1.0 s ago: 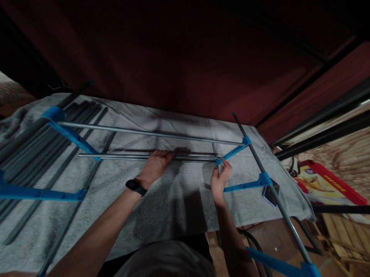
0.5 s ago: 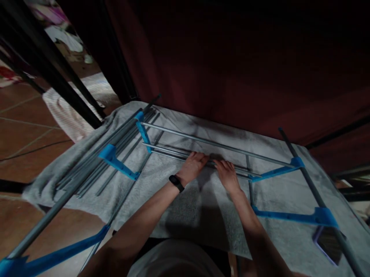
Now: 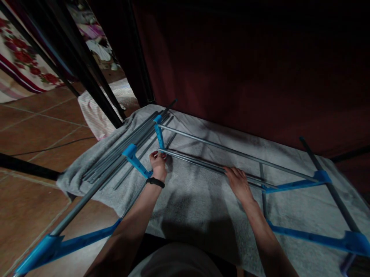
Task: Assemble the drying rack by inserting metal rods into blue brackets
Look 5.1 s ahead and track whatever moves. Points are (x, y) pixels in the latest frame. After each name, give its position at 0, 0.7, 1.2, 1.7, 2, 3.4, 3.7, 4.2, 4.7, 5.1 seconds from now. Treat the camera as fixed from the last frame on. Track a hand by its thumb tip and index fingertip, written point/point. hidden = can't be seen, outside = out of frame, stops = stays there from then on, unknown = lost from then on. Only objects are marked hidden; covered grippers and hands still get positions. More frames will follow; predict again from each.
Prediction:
silver metal rod: (213, 164) (213, 164) (213, 164) (213, 164) (213, 164) (212, 156) stops
left hand: (162, 152)/(159, 153) (163, 148)/(160, 151) (150, 144)/(156, 145) (149, 134)/(162, 140) (152, 133)/(160, 140) (150, 130)/(159, 139) (152, 130)/(158, 140) stops
right hand: (227, 175)/(223, 169) (212, 172)/(208, 164) (197, 163)/(188, 156) (190, 162)/(188, 156) (192, 161)/(188, 154) (163, 149)/(163, 144) stops

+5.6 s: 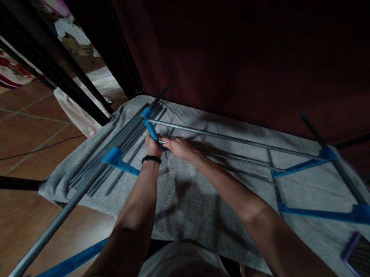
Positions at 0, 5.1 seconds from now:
silver metal rod: (219, 155) (199, 157)
rack side frame with blue brackets: (321, 214) (333, 232)
right hand: (165, 149)/(161, 144) (264, 183)/(267, 179)

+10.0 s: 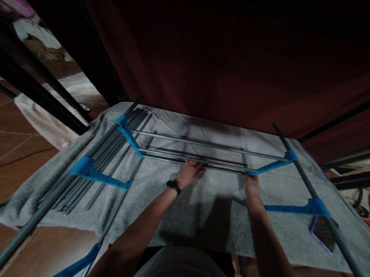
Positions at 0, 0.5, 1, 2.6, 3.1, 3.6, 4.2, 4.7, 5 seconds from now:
silver metal rod: (205, 144) (205, 144) (205, 144) (205, 144) (205, 144) (205, 144) (211, 146) stops
rack side frame with blue brackets: (103, 178) (102, 181) (102, 185) (102, 183) stops
rack side frame with blue brackets: (290, 209) (292, 210) hidden hidden (297, 210) (298, 217) stops

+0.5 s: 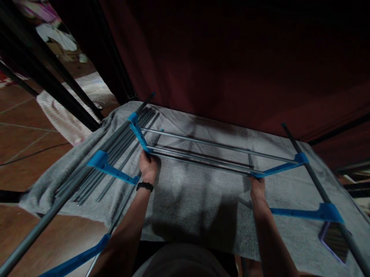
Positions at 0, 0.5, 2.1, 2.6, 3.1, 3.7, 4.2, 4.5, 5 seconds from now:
rack side frame with blue brackets: (301, 213) hidden hidden (306, 213) (308, 220) stops

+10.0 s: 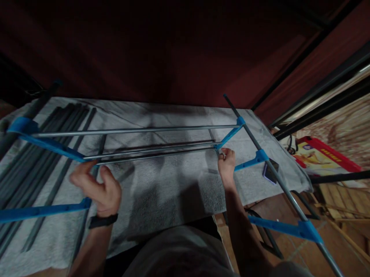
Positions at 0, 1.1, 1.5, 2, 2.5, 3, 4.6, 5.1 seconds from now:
rack side frame with blue brackets: (40, 211) (40, 211) (40, 211) (40, 211) (40, 211) (40, 211) (41, 213) (48, 215)

